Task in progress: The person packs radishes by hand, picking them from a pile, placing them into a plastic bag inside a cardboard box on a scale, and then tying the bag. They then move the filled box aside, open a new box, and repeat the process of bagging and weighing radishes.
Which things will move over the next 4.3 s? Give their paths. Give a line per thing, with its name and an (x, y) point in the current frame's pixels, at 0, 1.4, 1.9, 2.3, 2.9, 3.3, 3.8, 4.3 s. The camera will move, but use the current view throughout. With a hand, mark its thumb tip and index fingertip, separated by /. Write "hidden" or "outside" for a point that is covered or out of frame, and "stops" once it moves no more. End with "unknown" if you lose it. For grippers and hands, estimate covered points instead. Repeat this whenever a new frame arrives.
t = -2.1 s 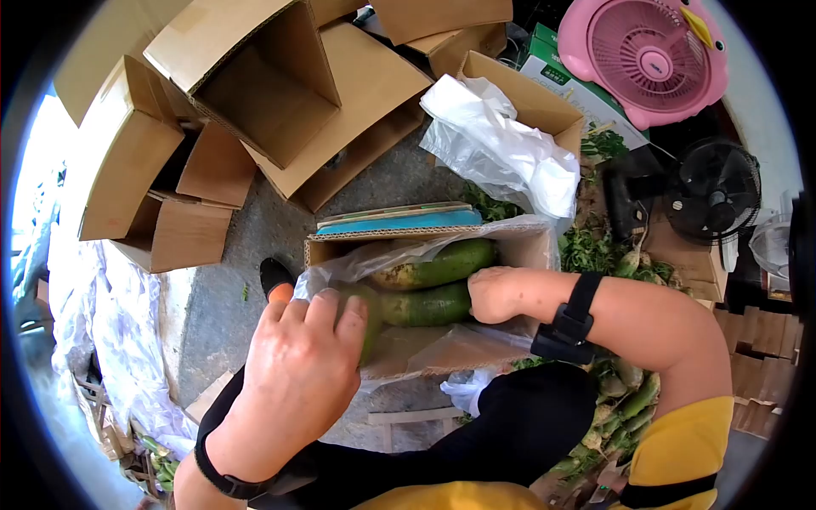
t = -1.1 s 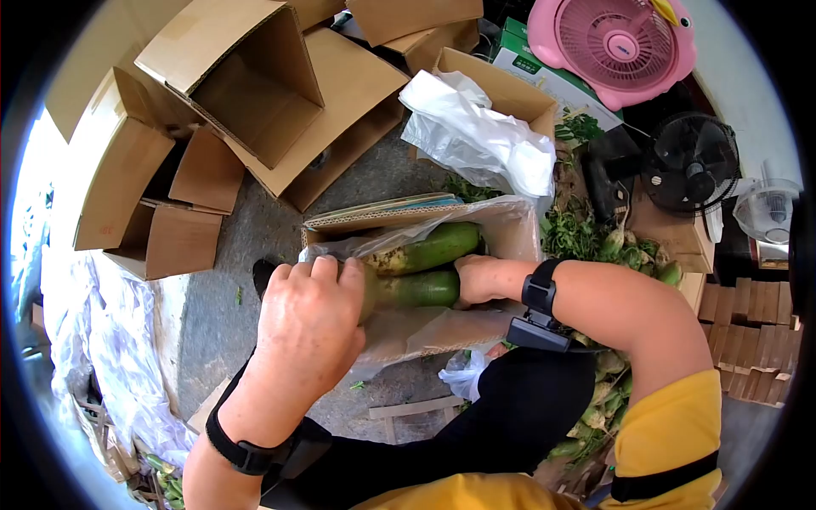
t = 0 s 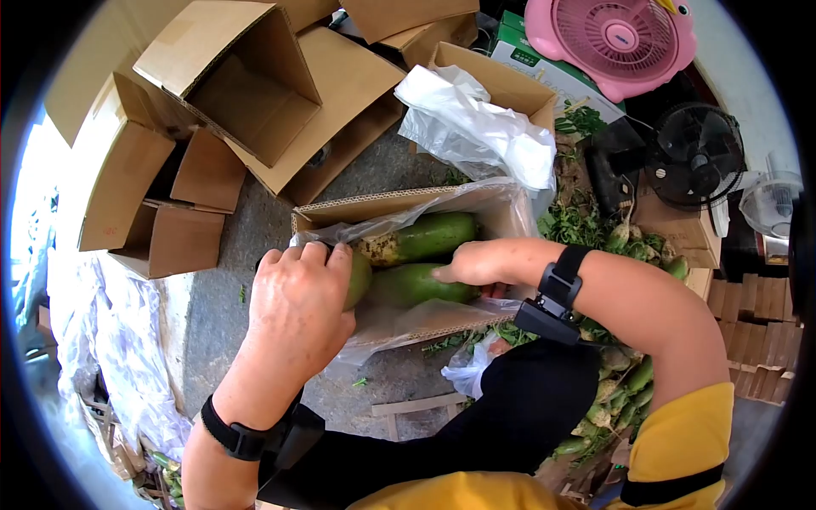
clear plastic bag: (414, 303) (414, 303) (414, 303) (414, 303) (412, 333) (434, 393) (421, 442) (415, 381)
green radish: (353, 277) (369, 292) (355, 293) (355, 293) (355, 293) (355, 293) (355, 293) hidden
left hand: (338, 304)/(337, 257) (355, 286)/(357, 282) (295, 278)/(277, 224) (263, 305)/(221, 256) (266, 326)/(258, 327) (298, 357)/(287, 327) (264, 377)/(282, 343) (415, 324)/(411, 286)
right hand: (427, 274)/(459, 282) (459, 290)/(457, 271) (580, 233)/(564, 207) (576, 213)/(565, 203) (552, 214)/(543, 218) (635, 216)/(591, 225) (638, 222)/(575, 174) (422, 324)/(376, 240)

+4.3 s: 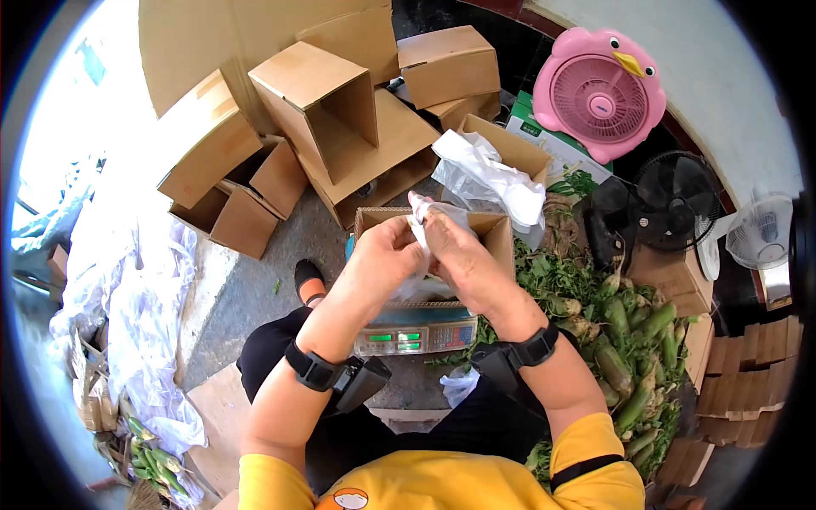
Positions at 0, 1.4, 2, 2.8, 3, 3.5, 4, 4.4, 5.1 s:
cardboard box: (433, 255) (433, 255) (433, 255) (433, 255) (433, 255) (427, 258) (421, 262) (294, 250) (182, 462)
clear plastic bag: (427, 249) (432, 261) (445, 263) (437, 262) (437, 264) (422, 265) (425, 264) (318, 238) (211, 439)
left hand: (430, 243)/(430, 230) (386, 231)/(394, 234) (426, 229)/(436, 234) (390, 258)/(375, 251) (388, 256)/(374, 245) (377, 232)/(341, 226) (360, 248)/(348, 245) (235, 229)/(232, 237) (174, 457)/(174, 470)
right hand: (435, 213)/(415, 202) (480, 279)/(479, 282) (465, 212)/(442, 225) (486, 278)/(484, 290) (490, 258)/(483, 270) (499, 244)/(528, 257) (501, 243)/(518, 246) (440, 185)/(466, 185) (225, 420)/(243, 413)

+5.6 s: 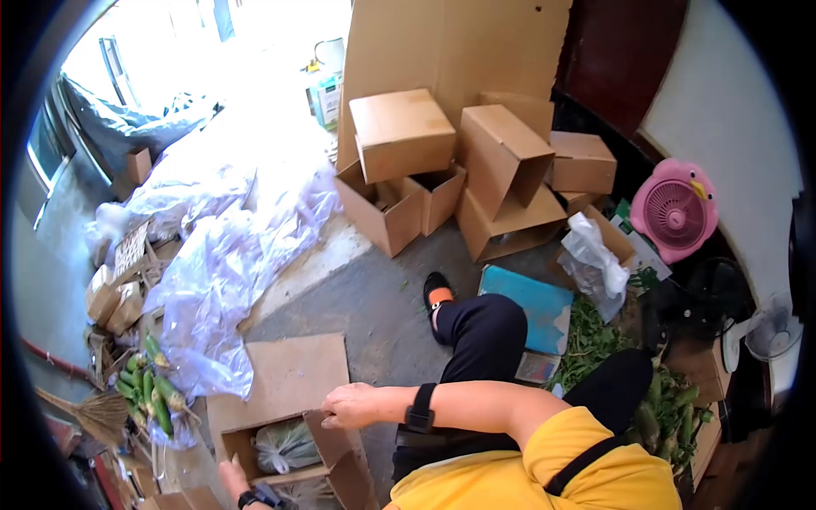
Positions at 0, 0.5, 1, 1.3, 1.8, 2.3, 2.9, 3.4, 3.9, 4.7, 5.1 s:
cardboard box: (283, 449) (312, 419) (312, 419) hidden hidden hidden hidden hidden hidden hidden hidden
cardboard box: (402, 134) (402, 134) (402, 134) (402, 134) (401, 144) (440, 175) (550, 292) (568, 289) stops
left hand: (239, 452)/(233, 463) (242, 407)/(223, 399) (352, 237)/(339, 219) (352, 181)/(337, 165) (364, 163)/(362, 156) (401, 126)/(409, 120) (562, 244)/(558, 246) (606, 304)/(591, 289) (577, 335)/(573, 308) (578, 329)/(572, 307) (577, 328)/(571, 307)
right hand: (325, 421)/(336, 414) (535, 275)/(534, 274) (589, 300)/(587, 304) (590, 311)/(589, 312) (585, 316)/(584, 314) (597, 314)/(595, 309) (612, 312)/(612, 306) (655, 288)/(653, 284) (627, 252)/(626, 253) (619, 237)/(621, 237) (612, 251)/(611, 256)

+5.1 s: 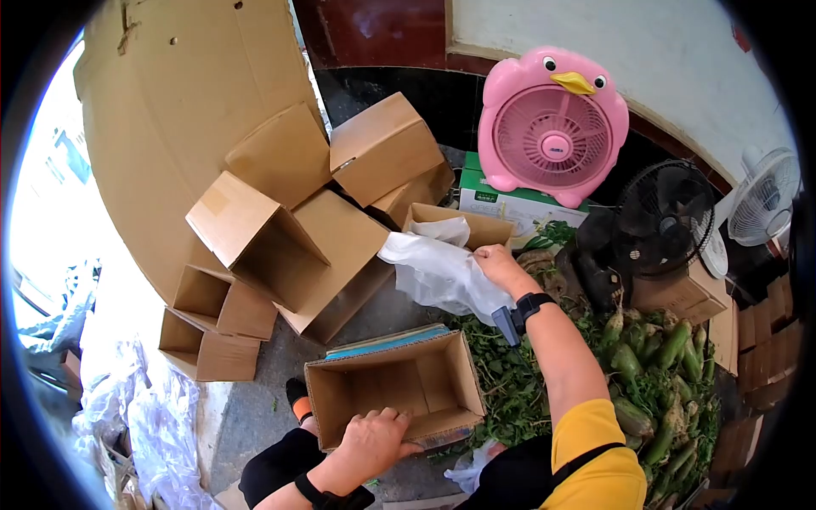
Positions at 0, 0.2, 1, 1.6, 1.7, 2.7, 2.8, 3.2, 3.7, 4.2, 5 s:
clear plastic bag: (444, 272) (451, 269) (453, 269) (486, 197) (480, 198) (397, 186) (383, 198) (321, 292) (284, 441) (331, 400) (327, 400)
left hand: (419, 448)/(405, 414) (423, 447)/(411, 413) (456, 313)/(460, 288) (468, 285)/(468, 260) (470, 277)/(463, 252) (359, 141)/(376, 130) (332, 145)/(354, 132) (245, 252)/(262, 216) (204, 429)/(195, 359) (229, 405)/(205, 371) (369, 414)/(372, 403)
right hand: (469, 257)/(474, 261) (483, 244)/(485, 253) (480, 232)/(484, 242) (508, 153)/(497, 153) (501, 154)/(491, 152) (439, 258)/(439, 243) (446, 247)/(447, 236) (447, 266)/(445, 285) (399, 415)/(387, 408) (411, 391)/(407, 374) (375, 418)/(386, 401)

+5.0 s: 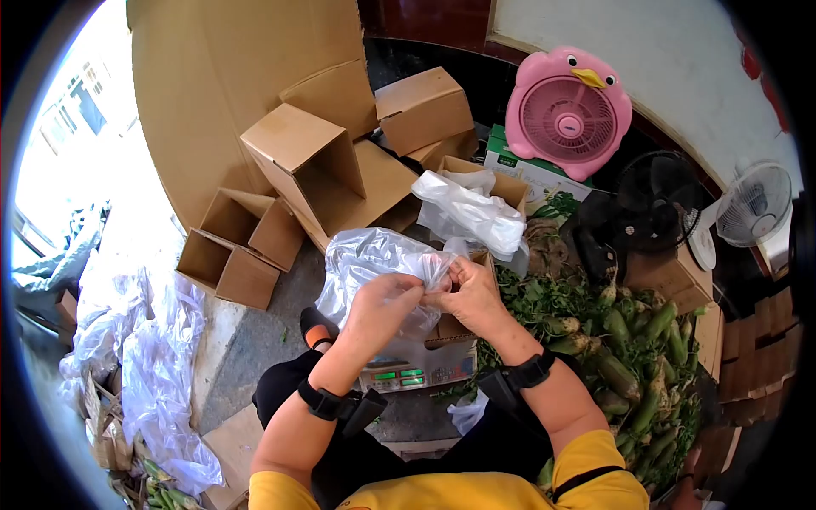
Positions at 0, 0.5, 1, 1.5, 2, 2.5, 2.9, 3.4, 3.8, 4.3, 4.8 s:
clear plastic bag: (380, 274) (389, 274) (413, 258) (418, 295) (411, 291) (426, 322) (417, 302) (419, 304) (421, 300) stops
left hand: (417, 288)/(417, 284) (366, 251)/(374, 256) (306, 250)/(313, 249) (402, 288)/(379, 213) (356, 222)/(359, 215) (338, 266)/(353, 251) (340, 250)/(343, 263) (334, 279)/(333, 280) (354, 343)/(349, 303) (359, 346)/(347, 338) (352, 345)/(356, 337)
right hand: (423, 291)/(433, 278) (441, 276)/(446, 264) (537, 218)/(519, 211) (524, 216)/(512, 214) (466, 303)/(469, 291) (494, 260)/(499, 260) (488, 237)/(492, 236) (492, 259)/(495, 261) (507, 325)/(503, 300) (499, 350)/(503, 339) (492, 329)/(490, 327)

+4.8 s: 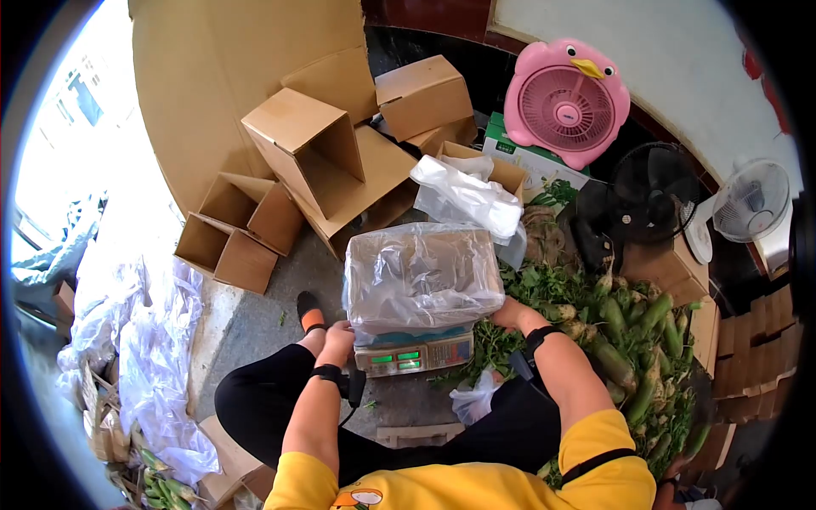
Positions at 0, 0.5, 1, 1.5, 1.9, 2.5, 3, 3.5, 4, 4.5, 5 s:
cardboard box: (422, 278) (422, 278) (431, 278) (430, 273) (433, 273) (425, 275) (421, 281) (418, 282) (419, 279) (422, 283) (446, 290)
clear plastic bag: (422, 278) (429, 277) (434, 278) (435, 276) (432, 278) (418, 286) (414, 290) (417, 281) (421, 281) (414, 287) (464, 295)
left hand: (350, 328)/(353, 320) (395, 269)/(407, 263) (402, 281)/(407, 245) (432, 303)/(454, 264) (413, 305)/(454, 279) (430, 310)/(456, 290) (436, 307)/(450, 296) (432, 344)/(439, 330) (426, 327)/(434, 315) (402, 314)/(398, 306) (411, 331)/(424, 304)
right hand: (489, 313)/(487, 311) (494, 256)/(494, 243) (501, 255)/(500, 234) (506, 250)/(497, 231) (487, 257)/(495, 221) (477, 283)/(491, 225) (478, 279)/(494, 222) (477, 278)/(496, 220) (476, 280)/(494, 223) (470, 283)/(493, 227) (489, 245)/(499, 219)

